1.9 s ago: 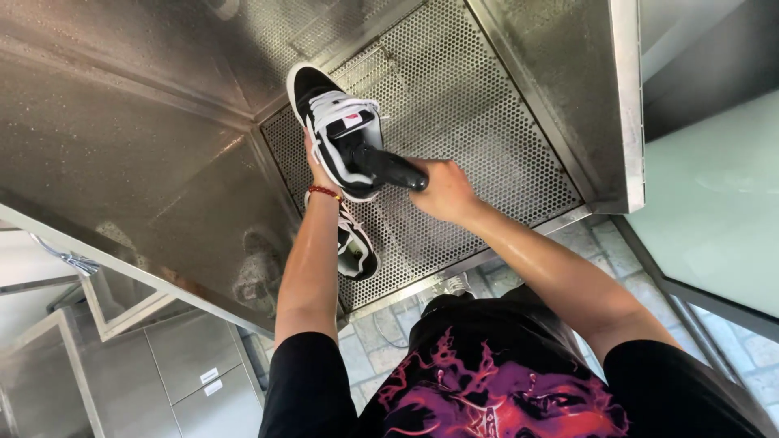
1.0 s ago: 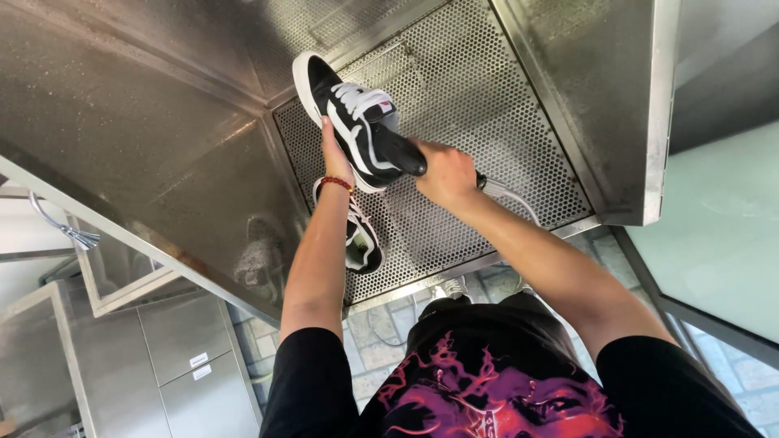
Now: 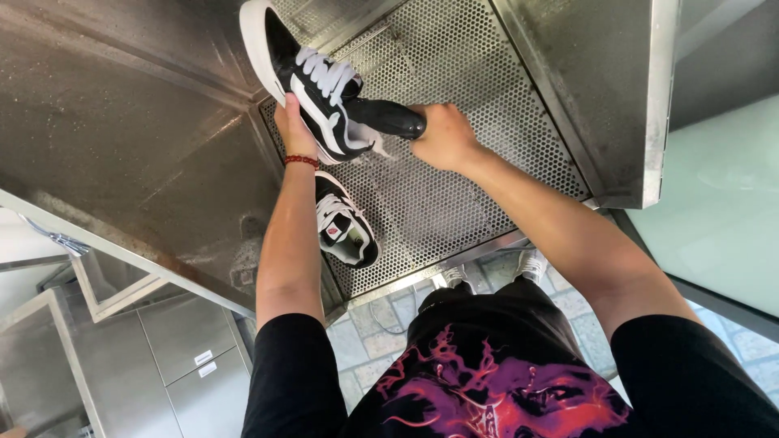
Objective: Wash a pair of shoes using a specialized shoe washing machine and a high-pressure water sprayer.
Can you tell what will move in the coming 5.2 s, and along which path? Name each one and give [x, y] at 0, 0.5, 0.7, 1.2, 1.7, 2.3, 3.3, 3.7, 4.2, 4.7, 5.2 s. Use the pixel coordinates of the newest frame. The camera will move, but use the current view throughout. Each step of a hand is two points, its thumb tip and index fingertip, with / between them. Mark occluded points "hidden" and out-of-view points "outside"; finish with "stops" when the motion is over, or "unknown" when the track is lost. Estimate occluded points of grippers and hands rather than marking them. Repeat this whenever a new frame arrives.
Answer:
black and white sneaker: [309, 85] [310, 86] [307, 86] [310, 78] [319, 65] [322, 59] [283, 64] [269, 69] [279, 81] [334, 104] [338, 99]
black water spray gun: [393, 119] [396, 127] [395, 127] [399, 119] [405, 111] [408, 109] [397, 118] [397, 120] [387, 127] [386, 134] [388, 143]
left hand: [290, 92]/[295, 80] [284, 102]/[299, 89] [284, 101]/[289, 84] [301, 95]/[287, 74] [313, 89]/[267, 29] [310, 88]/[262, 14] [274, 76]/[261, 58] [250, 85]/[254, 68] [249, 91]/[269, 67] [298, 94]/[320, 80] [313, 89]/[332, 82]
right hand: [420, 139]/[403, 117] [417, 148]/[410, 132] [417, 147]/[412, 133] [416, 137]/[412, 124] [428, 135]/[424, 122] [428, 136]/[425, 121] [422, 139]/[418, 125] [417, 141]/[408, 122] [418, 151]/[401, 128] [411, 151]/[386, 124] [416, 160]/[390, 134]

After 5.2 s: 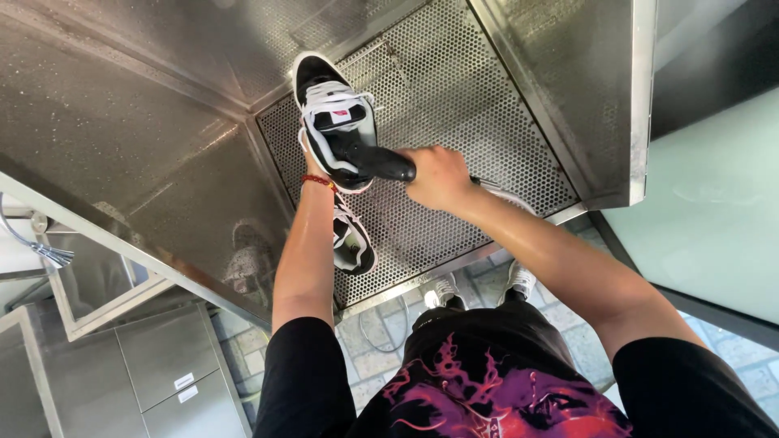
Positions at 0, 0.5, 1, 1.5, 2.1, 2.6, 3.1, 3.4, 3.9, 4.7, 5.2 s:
black and white sneaker: [335, 119] [354, 133] [334, 115] [318, 102] [304, 43] [307, 38] [343, 89] [342, 101] [321, 106] [287, 84] [273, 83]
black water spray gun: [387, 164] [385, 173] [391, 153] [399, 141] [441, 131] [458, 145] [431, 171] [427, 174] [427, 174] [422, 173] [421, 173]
left hand: [310, 110]/[329, 103] [331, 117]/[350, 108] [305, 117]/[332, 97] [292, 104]/[313, 86] [312, 53]/[257, 7] [294, 43]/[284, 21] [312, 80]/[340, 67] [312, 90]/[339, 80] [293, 96]/[320, 85] [273, 93]/[276, 85] [253, 98]/[269, 86]
right hand: [414, 180]/[389, 155] [404, 180]/[394, 150] [415, 164]/[405, 131] [430, 160]/[410, 133] [467, 155]/[460, 137] [478, 174]/[476, 149] [464, 190]/[440, 156] [454, 189]/[435, 159] [455, 186]/[436, 158] [454, 193]/[430, 163] [452, 190]/[429, 163]

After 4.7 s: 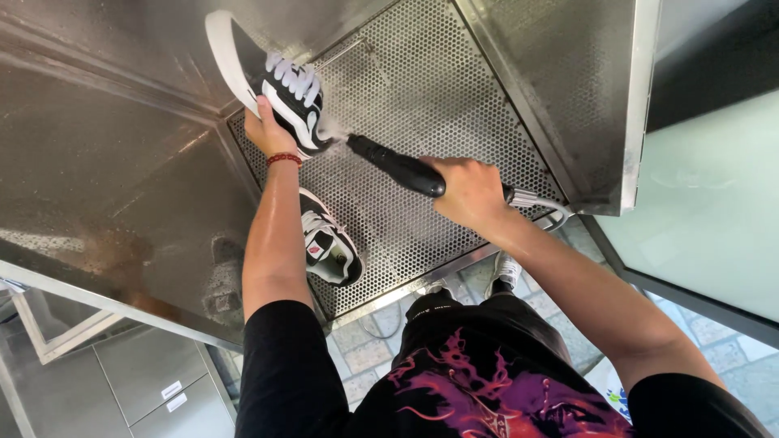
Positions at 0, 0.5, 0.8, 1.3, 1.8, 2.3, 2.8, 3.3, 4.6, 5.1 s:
black and white sneaker: [274, 88] [260, 87] [265, 93] [268, 100] [286, 101] [297, 109] [300, 112] [273, 98] [267, 121] [253, 79]
black water spray gun: [410, 173] [409, 172] [406, 165] [402, 166] [399, 164] [392, 166] [394, 160] [397, 149] [391, 156] [429, 151]
left hand: [260, 96]/[263, 89] [240, 102]/[255, 90] [240, 104]/[258, 85] [240, 112]/[259, 85] [252, 107]/[275, 83] [260, 112]/[289, 87] [264, 115]/[288, 92] [241, 111]/[264, 86] [237, 133]/[259, 104] [227, 92]/[236, 84]
right hand: [442, 192]/[417, 162] [440, 188]/[416, 163] [439, 186]/[415, 153] [432, 182]/[412, 153] [435, 184]/[404, 154] [423, 182]/[397, 154] [421, 178]/[401, 148] [433, 173]/[408, 142] [426, 177]/[402, 151] [456, 178]/[442, 149]

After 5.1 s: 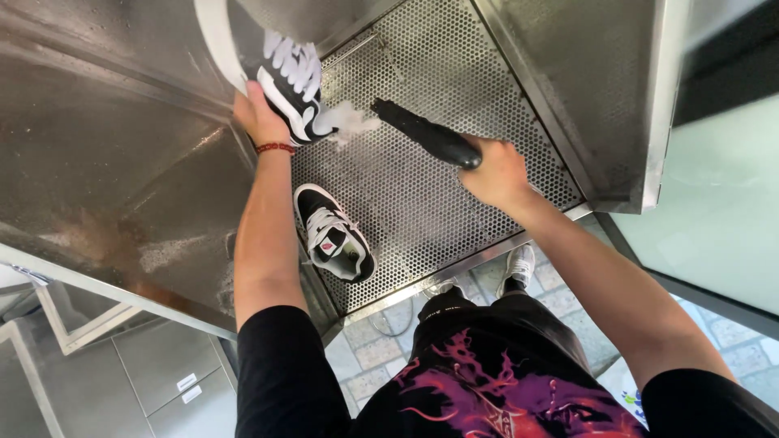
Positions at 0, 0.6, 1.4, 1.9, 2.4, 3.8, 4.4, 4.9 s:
black and white sneaker: [270, 71] [299, 43] [288, 60] [269, 64] [291, 87] [343, 123] stops
black water spray gun: [441, 141] [445, 162] [429, 169] [421, 174] [409, 153] stops
left hand: [246, 83]/[254, 76] [283, 43]/[277, 26] [271, 72]/[273, 54] [244, 86]/[259, 71] [257, 96]/[286, 69] [319, 121]/[337, 106] [314, 127]/[341, 109] [312, 124]/[339, 108]
right hand: [467, 168]/[454, 139] [474, 189]/[461, 154] [462, 193]/[438, 159] [452, 194]/[430, 162] [440, 179]/[419, 145] [433, 173]/[410, 144] [436, 172]/[414, 150] [437, 170]/[414, 150]

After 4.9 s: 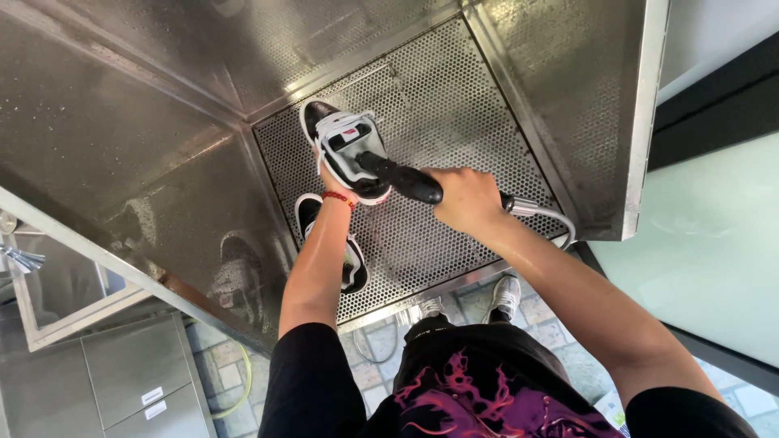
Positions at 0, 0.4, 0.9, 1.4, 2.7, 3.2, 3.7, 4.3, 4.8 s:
black and white sneaker: [346, 148] [333, 145] [321, 102] [346, 71] [266, 90] [274, 111] [276, 112] [281, 116] [303, 125]
black water spray gun: [409, 183] [411, 183] [479, 182] [473, 200] [439, 200] [435, 198] [429, 198] [424, 195] [421, 190]
left hand: [313, 143]/[340, 128] [302, 143]/[331, 125] [310, 100]/[286, 82] [342, 88]/[309, 31] [240, 102]/[261, 89] [243, 121]/[269, 101] [245, 121]/[272, 101] [245, 123]/[272, 98] [267, 122]/[296, 102]
right hand: [441, 198]/[419, 177] [443, 198]/[421, 177] [499, 211]/[496, 180] [498, 232]/[490, 202] [471, 226]/[448, 191] [465, 224]/[443, 188] [459, 223]/[439, 191] [454, 222]/[438, 189] [453, 217]/[439, 187]

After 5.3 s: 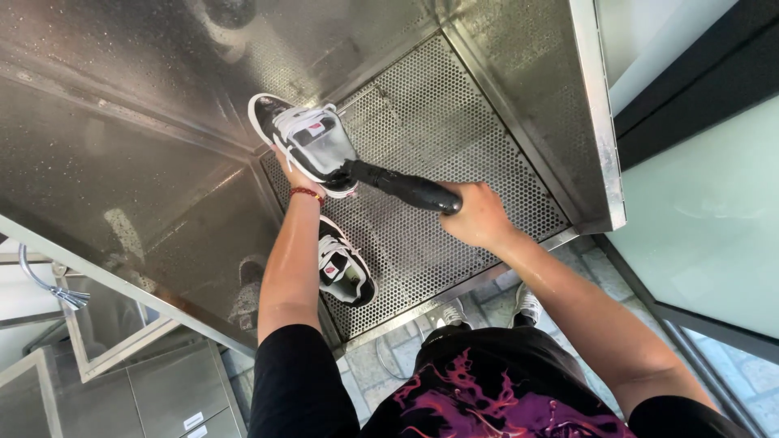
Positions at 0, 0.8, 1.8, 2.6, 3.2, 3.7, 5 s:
black and white sneaker: [304, 142] [298, 138] [337, 149] [347, 146] [332, 125] [336, 126] [339, 181]
black water spray gun: [415, 191] [405, 195] [397, 192] [418, 177] [489, 195] [515, 204] [465, 114]
left hand: [270, 144]/[297, 123] [268, 144]/[292, 129] [302, 156]/[329, 134] [323, 150]/[333, 136] [336, 117]/[307, 116] [343, 130]/[313, 135] [315, 201]/[332, 177]
right hand: [448, 213]/[428, 185] [439, 214]/[415, 187] [424, 209]/[404, 182] [440, 196]/[433, 179] [511, 224]/[505, 197] [529, 237]/[532, 208] [471, 146]/[474, 100]

